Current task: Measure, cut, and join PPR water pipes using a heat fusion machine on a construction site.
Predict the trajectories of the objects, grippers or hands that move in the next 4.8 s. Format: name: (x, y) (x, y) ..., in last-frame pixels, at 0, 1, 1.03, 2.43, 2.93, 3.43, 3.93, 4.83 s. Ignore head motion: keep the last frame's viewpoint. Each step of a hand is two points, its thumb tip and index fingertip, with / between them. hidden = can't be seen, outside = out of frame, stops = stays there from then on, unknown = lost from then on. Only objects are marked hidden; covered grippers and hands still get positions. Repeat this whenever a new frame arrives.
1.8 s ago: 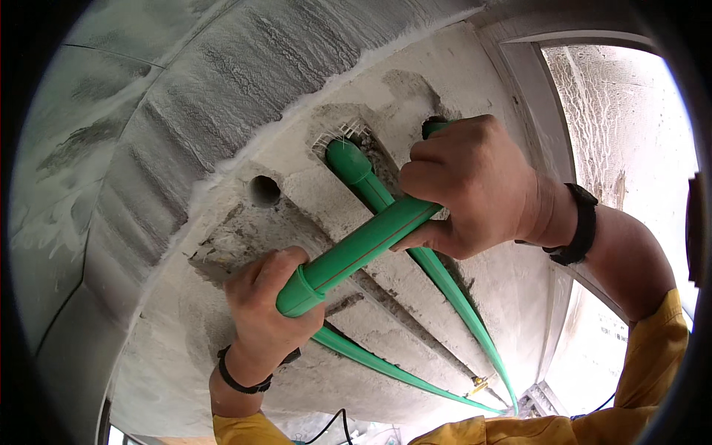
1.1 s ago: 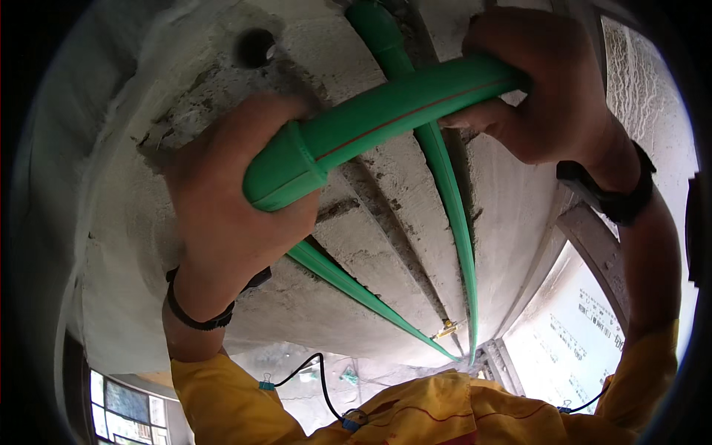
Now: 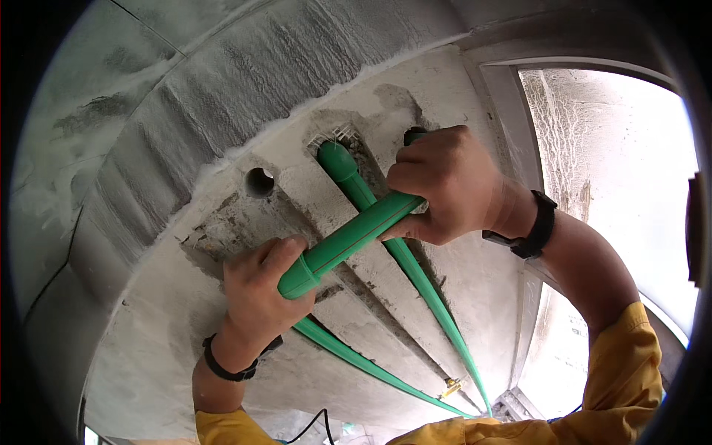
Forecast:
green PPR pipe assembly with elbows: (315, 264) (318, 251) (315, 251) (299, 252) (304, 259) (315, 223) (319, 228) (330, 236)
left hand: (300, 266)/(303, 243) (308, 260)/(305, 245) (310, 260)/(306, 244) (309, 273)/(274, 243) (314, 268)/(276, 244) (317, 269)/(263, 216) (374, 360)/(342, 343) (380, 358)/(356, 335)
right hand: (391, 233)/(417, 191) (374, 377)/(387, 371) (375, 376)/(387, 370) (383, 225)/(407, 186) (386, 230)/(411, 187) (392, 197)/(406, 158) (392, 213)/(404, 163) (385, 219)/(421, 179)

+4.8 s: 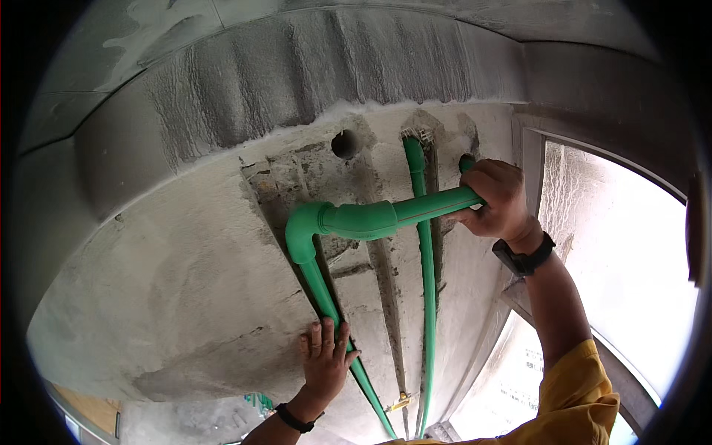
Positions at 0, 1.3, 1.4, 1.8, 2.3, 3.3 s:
green PPR pipe assembly with elbows: (362, 220) (348, 217) (344, 217) (323, 219) (318, 219) (369, 219)
left hand: (356, 354)/(346, 324) (350, 354)/(340, 323) (351, 354)/(341, 323) (343, 348)/(331, 324) (345, 353)/(329, 323) (349, 227)/(360, 203)
right hand: (441, 213)/(473, 192) (391, 269)/(408, 244) (380, 281)/(381, 271) (354, 254)/(375, 232) (433, 221)/(451, 196) (430, 222)/(453, 192)

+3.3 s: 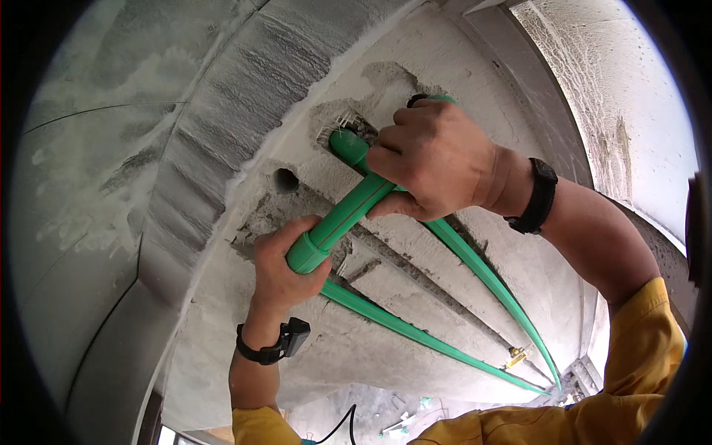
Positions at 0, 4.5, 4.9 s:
green PPR pipe assembly with elbows: (317, 243) (371, 303) (325, 204)
left hand: (322, 247)/(319, 223) (440, 365)/(455, 348) (441, 367)/(457, 349)
right hand: (379, 214)/(395, 165) (457, 193)/(469, 161) (496, 360)/(498, 351)

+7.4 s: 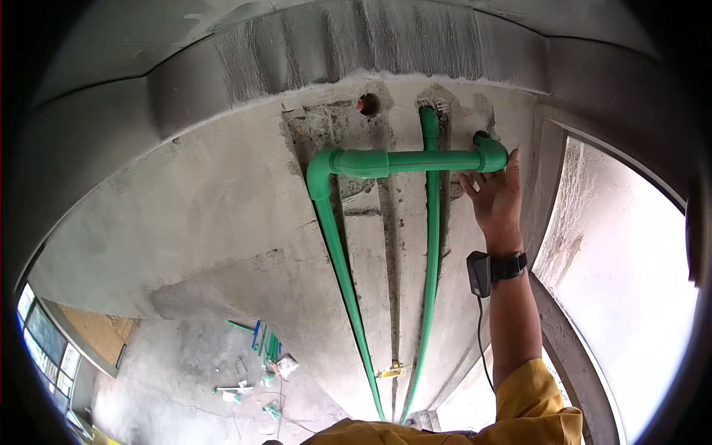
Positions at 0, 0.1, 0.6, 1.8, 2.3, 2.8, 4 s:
green PPR pipe assembly with elbows: (362, 164) (365, 159) (370, 168) (370, 179) (369, 179) (366, 180) (352, 167)
left hand: outside/(285, 444) outside (331, 228)/(318, 185) (366, 199)/(341, 158) (367, 200)/(341, 158) (366, 195)/(339, 160) (347, 184)/(327, 143)
right hand: (516, 155)/(484, 145) (519, 150)/(487, 138) (510, 145)/(480, 144) (565, 201)/(541, 219) (562, 177)/(541, 196) (587, 202)/(567, 223) (533, 151)/(524, 174)

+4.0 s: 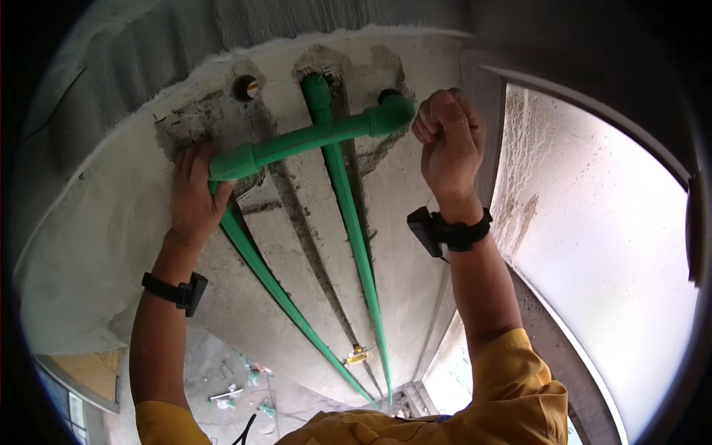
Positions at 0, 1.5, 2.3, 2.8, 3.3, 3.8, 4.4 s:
green PPR pipe assembly with elbows: (240, 161) (151, 179) (279, 200) (264, 186) (273, 181) (248, 194) (270, 168)
left hand: (237, 181)/(210, 142) (292, 321)/(273, 296) (307, 349)/(320, 334) (308, 345)/(322, 332) (305, 345)/(322, 334) (252, 256)/(230, 227) (226, 182)/(208, 151)
right hand: (450, 100)/(442, 132) (437, 444)/outside (437, 439)/(440, 444) (231, 181)/(231, 149) (243, 178)/(256, 143) (237, 190)/(248, 155) (399, 121)/(407, 95)

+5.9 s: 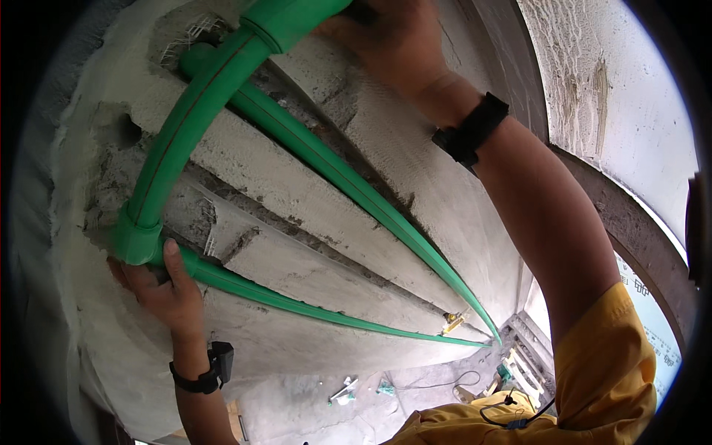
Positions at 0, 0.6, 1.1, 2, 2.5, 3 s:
green PPR pipe assembly with elbows: (142, 234) (258, 143) (419, 312) stops
left hand: (165, 242)/(138, 228) (177, 235)/(128, 220) outside (480, 420)/(481, 411) (489, 409)/(488, 403) (485, 406)/(483, 404)
right hand: (321, 19)/outside (358, 53)/(357, 1) (675, 238)/(681, 218) unknown

